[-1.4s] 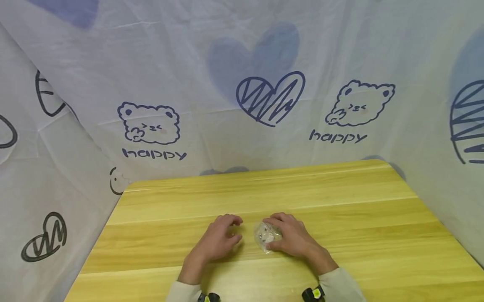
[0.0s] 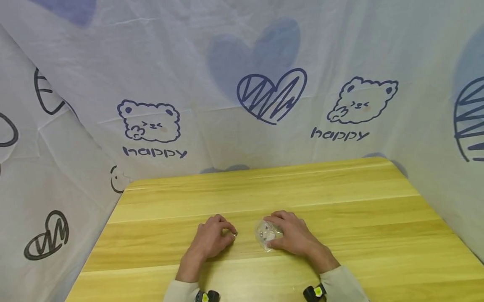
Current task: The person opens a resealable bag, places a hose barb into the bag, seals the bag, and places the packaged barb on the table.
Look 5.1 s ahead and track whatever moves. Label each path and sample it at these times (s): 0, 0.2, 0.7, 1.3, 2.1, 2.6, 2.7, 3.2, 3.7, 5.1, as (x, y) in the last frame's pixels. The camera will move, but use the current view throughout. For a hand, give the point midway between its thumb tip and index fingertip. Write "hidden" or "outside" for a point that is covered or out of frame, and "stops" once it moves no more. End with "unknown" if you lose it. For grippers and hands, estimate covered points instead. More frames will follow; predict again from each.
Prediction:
left hand: (234, 231) (235, 232) (234, 233) (236, 229) (258, 223) (260, 225) (259, 225) (241, 226) (230, 229) (231, 232)

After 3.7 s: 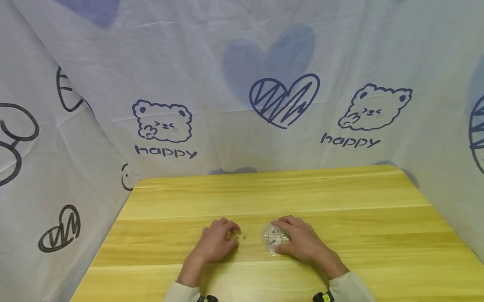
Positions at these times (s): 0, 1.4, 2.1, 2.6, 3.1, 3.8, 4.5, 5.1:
small metal hose barb: (237, 237) hidden (265, 232) hidden hidden hidden hidden hidden
left hand: (237, 230) (238, 234) (261, 228) (267, 225) (246, 221) (243, 234) (249, 230) (268, 230)

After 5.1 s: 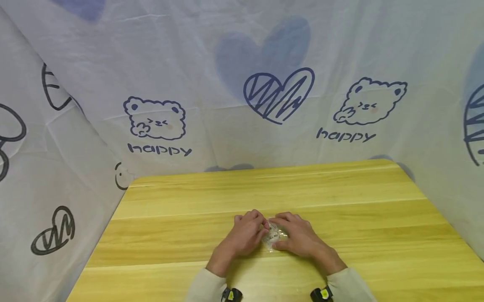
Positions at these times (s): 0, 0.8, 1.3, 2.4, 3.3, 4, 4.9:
left hand: (265, 226) (245, 227) (227, 239) (225, 239) (245, 223) (264, 225) (235, 226)

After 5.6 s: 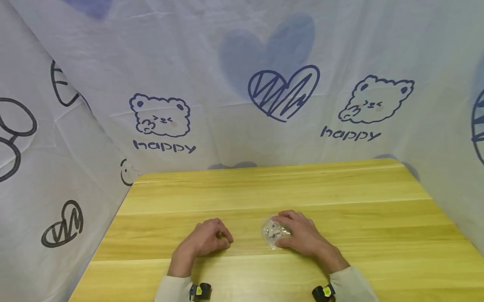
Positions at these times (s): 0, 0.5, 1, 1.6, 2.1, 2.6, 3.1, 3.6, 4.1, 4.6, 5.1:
left hand: (230, 239) (230, 238) (231, 235) (232, 233) (248, 224) (263, 221) (264, 222) (259, 227) stops

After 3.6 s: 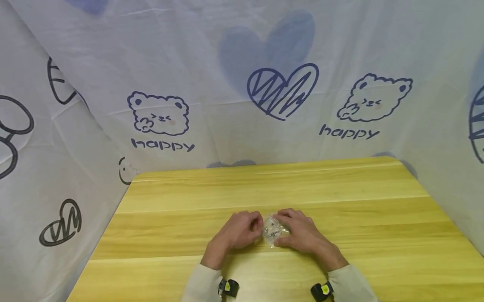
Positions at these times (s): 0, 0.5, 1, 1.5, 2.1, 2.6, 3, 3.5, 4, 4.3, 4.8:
clear resealable plastic bag: (275, 231) (275, 231) (274, 233) (273, 235) (272, 235) (268, 230) (269, 231) (271, 232) (271, 228) (269, 226) (272, 218)
left hand: (258, 226) (259, 230) (260, 228) (261, 227) (258, 222) (253, 211) (251, 206) (254, 204) (253, 202) stops
right hand: (270, 224) (274, 226) (277, 223) (277, 228) (278, 229) (278, 233) (279, 238) (278, 242) (283, 213) (281, 207) (286, 203)

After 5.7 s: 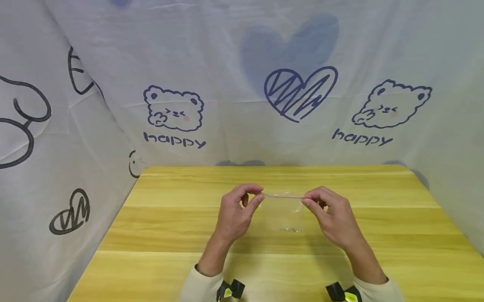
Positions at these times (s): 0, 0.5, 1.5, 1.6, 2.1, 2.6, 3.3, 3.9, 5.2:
clear resealable plastic bag: (284, 212) (283, 213) (282, 216) (282, 215) (283, 216) (281, 220) (282, 224) (285, 224) (280, 218)
left hand: (261, 192) (262, 195) (267, 199) (266, 199) (269, 201) (272, 204) (276, 209) (266, 205) (262, 197)
right hand: (298, 199) (298, 198) (291, 201) (291, 201) (289, 202) (284, 205) (281, 208) (294, 204) (300, 200)

